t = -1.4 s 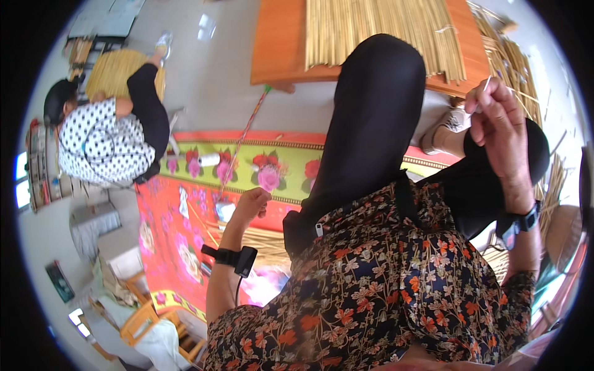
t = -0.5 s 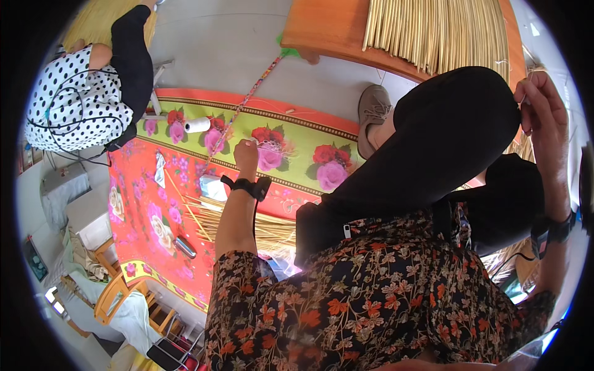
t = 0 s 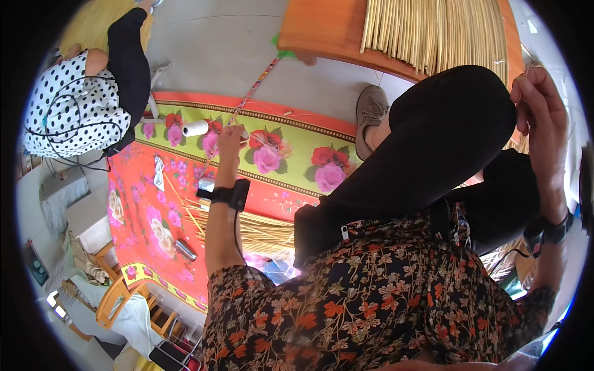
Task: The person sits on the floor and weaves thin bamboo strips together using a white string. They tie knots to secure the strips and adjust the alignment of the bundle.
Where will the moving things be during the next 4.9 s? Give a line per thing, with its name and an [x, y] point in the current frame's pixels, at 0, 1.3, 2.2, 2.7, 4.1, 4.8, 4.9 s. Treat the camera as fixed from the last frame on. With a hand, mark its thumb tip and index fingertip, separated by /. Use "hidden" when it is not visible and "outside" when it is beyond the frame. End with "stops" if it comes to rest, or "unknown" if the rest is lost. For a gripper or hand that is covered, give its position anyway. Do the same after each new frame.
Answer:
white string: [274, 144] [428, 145] [436, 130] [425, 122] [496, 135] [505, 127] [514, 129]
long sewing needle: hidden hidden hidden hidden [531, 60] [539, 71] [541, 74]
left hand: [240, 125]/[241, 129] [248, 171]/[249, 179] [393, 143]/[396, 115] [357, 105]/[355, 116] [539, 58]/[531, 58] [526, 63]/[524, 65] [535, 61]/[533, 63]
right hand: [524, 79]/[515, 83] [555, 134]/[546, 135] [546, 132]/[540, 138] [538, 139]/[534, 144] [539, 70]/[529, 69] [540, 80]/[537, 82] [542, 80]/[540, 83]

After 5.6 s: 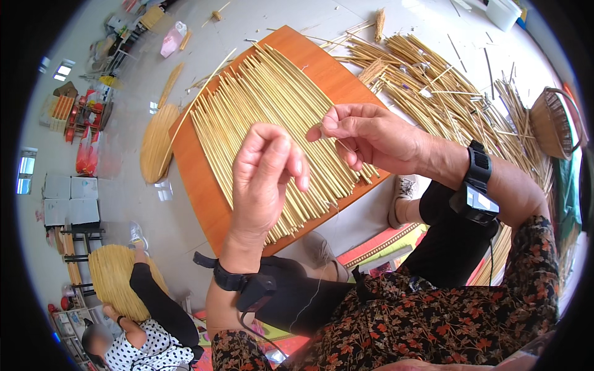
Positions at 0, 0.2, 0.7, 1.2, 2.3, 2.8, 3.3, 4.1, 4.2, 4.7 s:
white string: [317, 286] [319, 286] [320, 291] [316, 297] [316, 299] [322, 312] [319, 321] [301, 317] [296, 320] [287, 318]
long sewing needle: [342, 144] [337, 139] [325, 91] [308, 125] [355, 188] [353, 212] [352, 214] hidden hidden hidden
left hand: [280, 139]/[289, 144] [305, 146]/[313, 147] [322, 150]/[332, 158] [310, 143]/[302, 133] [348, 190]/[347, 199] [354, 202]/[348, 209] [349, 202]/[342, 208] [229, 128]/[233, 129] [229, 128]/[233, 129] [243, 126]/[250, 128]
right hand: [329, 119]/[325, 133] [323, 112]/[314, 124] [326, 99]/[321, 107] [315, 105]/[310, 116] [338, 88]/[332, 104] [351, 97]/[348, 111] [360, 138]/[350, 144] outside outside outside

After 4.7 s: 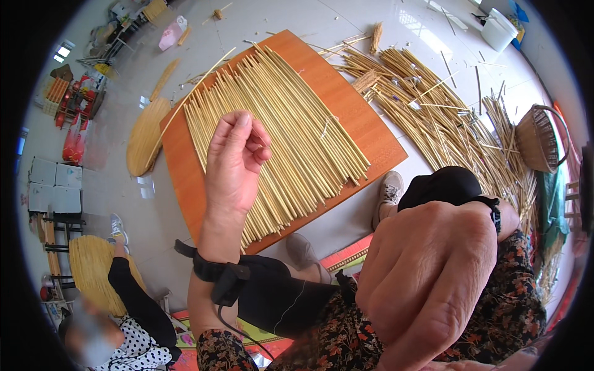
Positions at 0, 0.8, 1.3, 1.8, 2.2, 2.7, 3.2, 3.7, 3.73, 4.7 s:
white string: [297, 299] [311, 295] [310, 304] [308, 300] [308, 301] [309, 306] [310, 310] [315, 306] stops
long sewing needle: hidden hidden hidden [318, 135] [323, 134] [329, 133] [335, 132] [340, 132] [340, 132] hidden
left hand: [243, 118]/[249, 120] [325, 151]/[311, 101] [327, 146]/[317, 104] [310, 132]/[317, 128] [314, 136]/[317, 137] [298, 118]/[310, 122] [329, 139]/[335, 140] [334, 138]/[337, 134] stops
right hand: [420, 357]/[387, 366] [342, 123]/[340, 135] [339, 127]/[336, 143] [332, 139]/[327, 149] [330, 145]/[326, 156] [344, 118]/[341, 134] [355, 114]/[349, 124] [354, 127]/[354, 135] [354, 127]/[354, 135] [355, 128]/[351, 132]

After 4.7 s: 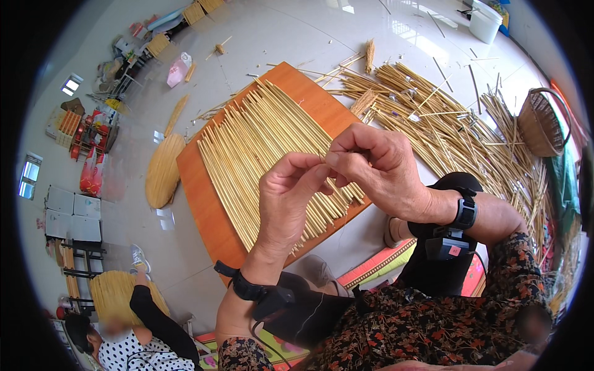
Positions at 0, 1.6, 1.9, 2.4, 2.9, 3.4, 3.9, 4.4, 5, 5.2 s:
right hand: [336, 157]/[335, 160] [334, 160]/[336, 163] [335, 159]/[337, 162] [334, 161]/[336, 163] [334, 160]/[334, 162] [332, 157]/[333, 161] [329, 161]/[329, 160] [327, 165]/[330, 164] [324, 173]/[323, 179] [322, 174]/[322, 180]

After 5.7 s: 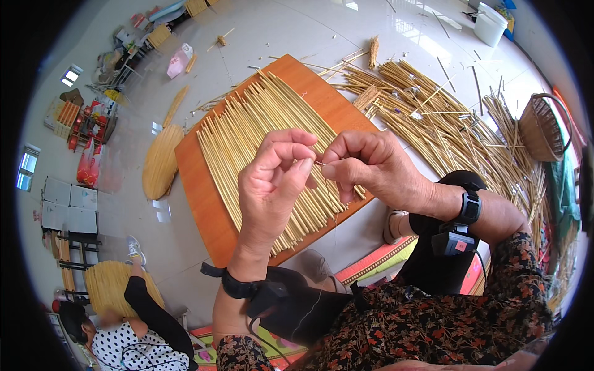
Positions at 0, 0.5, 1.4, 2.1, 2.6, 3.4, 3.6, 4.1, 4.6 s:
white string: [314, 303] [314, 304] [318, 319] [375, 221] [371, 255] [322, 241] [322, 246] [367, 266] [399, 241]
long sewing needle: [317, 163] [317, 165] [368, 112] [427, 137] [448, 99] [448, 86] [459, 84] [450, 105] [441, 166]
left hand: [308, 163]/[312, 155] [304, 161]/[309, 155] [331, 195]/[332, 191] [338, 274]/[338, 280] [319, 323]/[318, 323] [234, 338]/[236, 338] [236, 342]/[238, 343] [245, 355]/[242, 351] [348, 303]/[343, 278]
right hand: [329, 166]/[328, 173] [327, 176]/[326, 179] [364, 123]/[350, 125] [428, 151]/[412, 162] [445, 105]/[438, 109] [461, 78]/[460, 80] [468, 84]/[466, 85] [461, 108]/[456, 108] [455, 144]/[452, 148]

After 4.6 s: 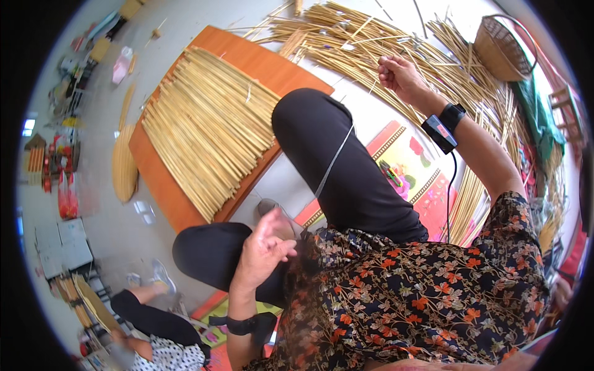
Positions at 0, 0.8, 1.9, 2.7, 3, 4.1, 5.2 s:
white string: [332, 165] [315, 188] [302, 177] [295, 168] [292, 169] [324, 174] [313, 177]
long sewing needle: [374, 83] [414, 69] hidden hidden hidden hidden [376, 157]
green and yellow thread snips: [394, 177] [394, 177] [387, 170] [284, 228] [278, 220] [307, 224] [401, 191]
left hand: [286, 240]/[278, 215] [216, 244]/[223, 247] [190, 248]/[199, 250] [229, 230]/[249, 241] [246, 233]/[263, 244] [266, 227]/[272, 233] [275, 215]/[264, 193]
right hand: [385, 58]/[382, 62] [414, 72]/[412, 73] [384, 177]/[390, 172] [294, 218]/[304, 241] [289, 215]/[291, 232] [322, 218]/[304, 215] [377, 157]/[377, 153]

